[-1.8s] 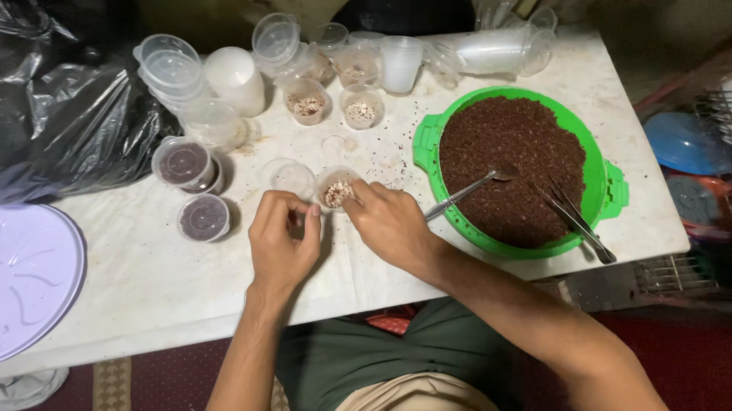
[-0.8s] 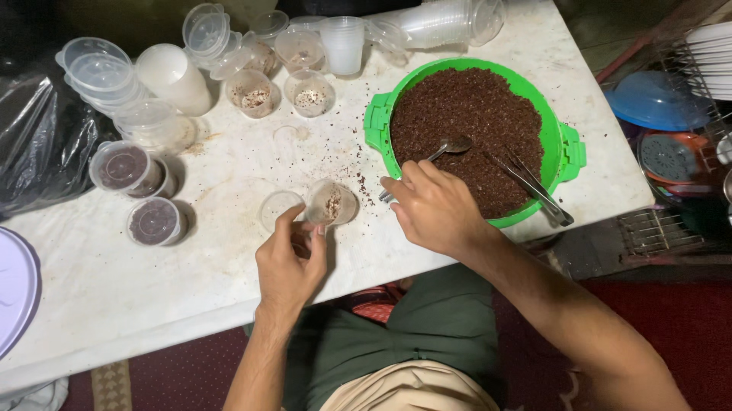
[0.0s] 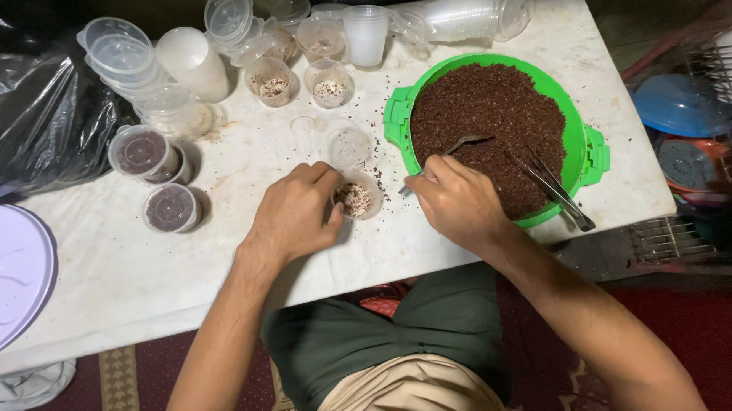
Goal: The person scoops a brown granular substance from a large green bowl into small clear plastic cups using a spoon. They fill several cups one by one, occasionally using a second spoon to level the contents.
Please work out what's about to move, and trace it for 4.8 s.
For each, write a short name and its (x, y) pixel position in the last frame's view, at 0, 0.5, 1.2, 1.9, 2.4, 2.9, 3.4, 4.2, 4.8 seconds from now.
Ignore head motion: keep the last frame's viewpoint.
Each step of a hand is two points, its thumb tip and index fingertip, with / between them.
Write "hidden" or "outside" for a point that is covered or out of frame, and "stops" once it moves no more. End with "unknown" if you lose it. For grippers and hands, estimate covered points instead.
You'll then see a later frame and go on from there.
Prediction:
small clear plastic cup with speckled bits: (358, 196) (356, 184) (354, 168) stops
metal spoon: (452, 150) (484, 137) (557, 125) (570, 110) (561, 114) (564, 87) (546, 85) (476, 112) (469, 107)
metal tweezers: (556, 192) (556, 192) (556, 192) (540, 167) (537, 139) (533, 137) (527, 140) (553, 183) (513, 192)
left hand: (340, 207)/(336, 187) (348, 198)/(338, 170) (467, 230)/(452, 216) (546, 165)/(555, 165) (550, 143)/(559, 130) (558, 122)/(551, 115) (550, 129)/(544, 105) (459, 115)/(473, 114) (445, 119)/(459, 107)
right hand: (420, 184)/(415, 187) (469, 165)/(464, 169) (600, 135)/(609, 131) (618, 136)/(619, 135) (591, 121)/(600, 120) (581, 93)/(571, 92) (556, 109)/(579, 94) (583, 192)/(588, 203) (546, 192)/(548, 215)

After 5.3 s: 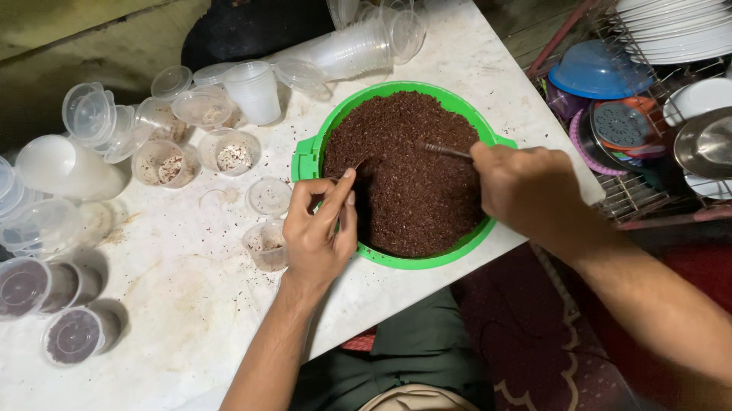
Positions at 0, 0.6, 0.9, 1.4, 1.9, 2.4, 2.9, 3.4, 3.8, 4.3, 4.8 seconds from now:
metal spoon: (352, 170) (341, 154) (328, 166) (353, 135) (349, 107) (360, 125) (344, 158) (340, 176) (370, 166) (320, 184) (347, 179)
metal tweezers: (453, 152) (469, 159) (480, 140) (472, 128) (463, 94) (445, 126) (468, 156) (486, 176) (467, 170) (498, 181) (498, 149)
left hand: (345, 191)/(352, 171) (346, 158)/(351, 150) (334, 162)/(341, 145) (337, 153)/(352, 137) (343, 108)/(358, 100) (360, 125)/(372, 117) (341, 160)/(352, 151) (340, 181)/(353, 165) (379, 163)/(381, 161) (323, 186)/(333, 175) (353, 180)/(358, 175)
right hand: (487, 163)/(491, 171) (476, 160)/(493, 168) (500, 150)/(512, 157) (500, 141)/(511, 154) (494, 103)/(499, 106) (467, 131)/(457, 129) (483, 160)/(494, 166) (503, 180)/(524, 201) (480, 173)/(497, 186) (521, 188)/(535, 193) (524, 164)/(542, 172)

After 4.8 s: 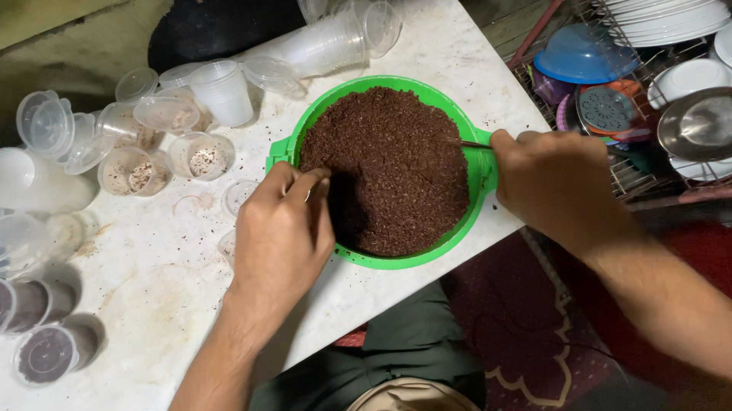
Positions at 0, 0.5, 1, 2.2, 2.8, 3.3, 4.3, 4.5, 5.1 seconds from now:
metal spoon: (317, 185) (335, 181) (340, 186) (339, 180) (335, 177) (339, 179) (330, 175) (360, 198) (370, 217)
metal tweezers: (475, 145) (456, 181) (468, 194) (405, 190) (402, 175) (402, 176) (409, 186) (428, 162) (433, 175)
left hand: (323, 186)/(328, 180) (341, 183)/(351, 182) (344, 184)/(329, 202) (336, 170)/(346, 169) (329, 163)/(336, 161) (333, 165)/(340, 164) (320, 166)/(334, 163) (354, 227)/(363, 224) (369, 242)/(375, 233)
right hand: (501, 160)/(519, 167) (469, 176)/(496, 193) (498, 182)/(510, 186) (438, 177)/(445, 191) (438, 168)/(445, 172) (439, 165)/(440, 174) (447, 174)/(452, 184) (453, 166)/(461, 169) (454, 181)/(459, 182)

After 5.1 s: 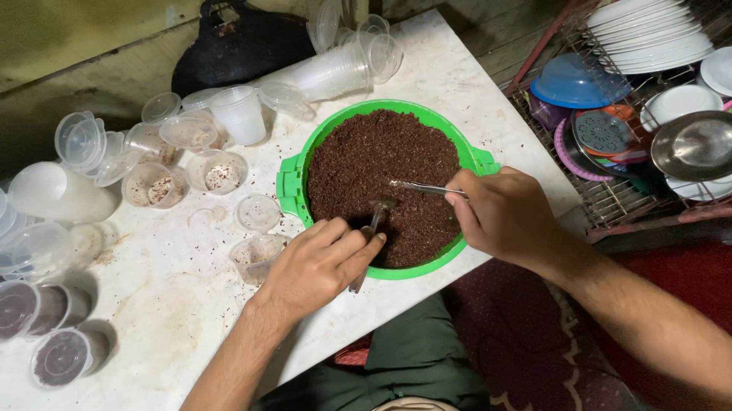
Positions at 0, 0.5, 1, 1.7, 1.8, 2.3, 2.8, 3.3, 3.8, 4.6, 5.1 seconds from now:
metal spoon: (373, 226) (372, 224) (359, 212) (350, 185) (343, 177) (347, 189) (349, 183) (344, 178) (350, 179) (327, 188) (330, 192)
metal tweezers: (432, 188) (425, 200) (443, 167) (439, 178) (449, 176) (451, 174) (421, 181) (421, 184) (420, 180) (456, 184) (460, 210)
left hand: (372, 250)/(377, 242) (372, 247)/(376, 240) (356, 241)/(363, 234) (348, 193)/(358, 195) (341, 192)/(346, 191) (341, 192)/(351, 186) (340, 178)/(353, 174) (338, 169)/(349, 168) (344, 172)/(354, 172) (334, 190)/(341, 186) (332, 198)/(338, 200)
right hand: (452, 194)/(456, 195) (447, 205)/(451, 202) (466, 178)/(474, 187) (472, 182)/(474, 194) (473, 181)/(486, 202) (475, 179)/(489, 188) (450, 174)/(449, 179) (453, 174)/(456, 172) (458, 164)/(451, 167) (478, 188)/(492, 210) (479, 203)/(492, 223)

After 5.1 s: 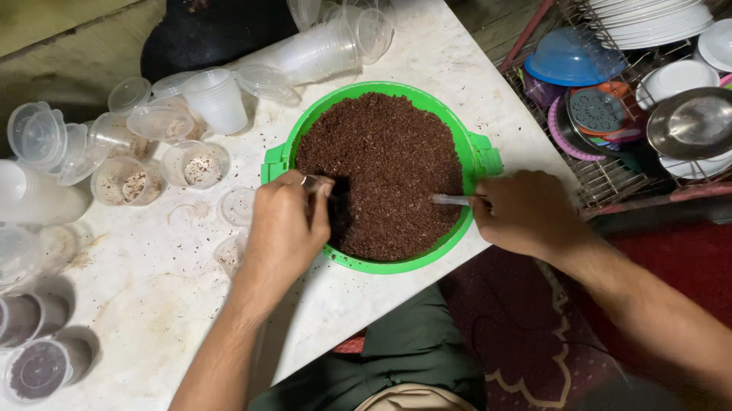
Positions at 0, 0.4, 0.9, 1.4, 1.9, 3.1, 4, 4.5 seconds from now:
metal spoon: (319, 185) (324, 176) (318, 177) (324, 178) (301, 137) (331, 171) (365, 170) (362, 160)
metal tweezers: (456, 200) (445, 174) (437, 176) (441, 177) (442, 131) (441, 172) (437, 162) (430, 164)
left hand: (322, 192)/(328, 193) (327, 180)/(337, 174) (321, 178)/(328, 170) (334, 174)/(343, 166) (299, 144)/(304, 136) (339, 173)/(347, 169) (356, 172)/(368, 159) (353, 166)/(362, 153)
right hand: (476, 193)/(490, 213) (467, 176)/(482, 190) (456, 183)/(467, 195) (451, 189)/(464, 194) (456, 137)/(465, 141) (455, 178)/(467, 181) (458, 170)/(465, 166) (452, 173)/(459, 168)

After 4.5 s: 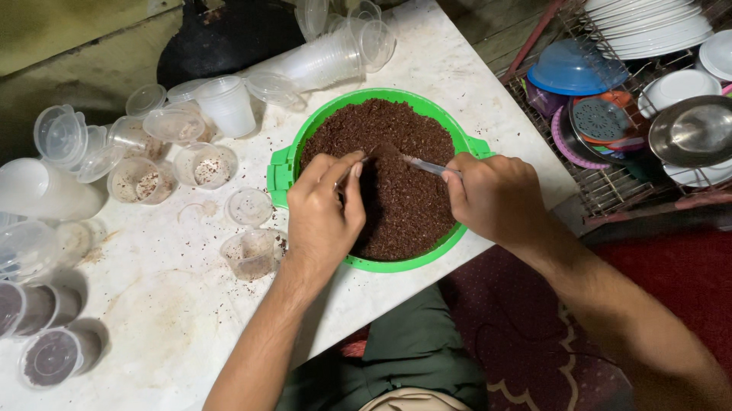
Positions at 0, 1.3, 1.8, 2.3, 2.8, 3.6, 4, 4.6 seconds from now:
metal spoon: (364, 160) (342, 156) (330, 150) stops
metal tweezers: (430, 167) (417, 163) (417, 163) (412, 153) (414, 154) stops
left hand: (355, 165)/(363, 154) (330, 153)/(342, 146) (310, 147)/(320, 141) (322, 149)/(332, 143) (318, 148)/(329, 142) (322, 152)/(331, 146) (321, 149)/(330, 143) (319, 147)/(329, 140)
right hand: (451, 175)/(458, 171) (439, 159)/(443, 162) (437, 157)/(442, 159) (430, 148)/(436, 145) (439, 151)/(446, 147) (442, 151)/(449, 149) (441, 154)/(457, 156) (440, 154)/(452, 155)

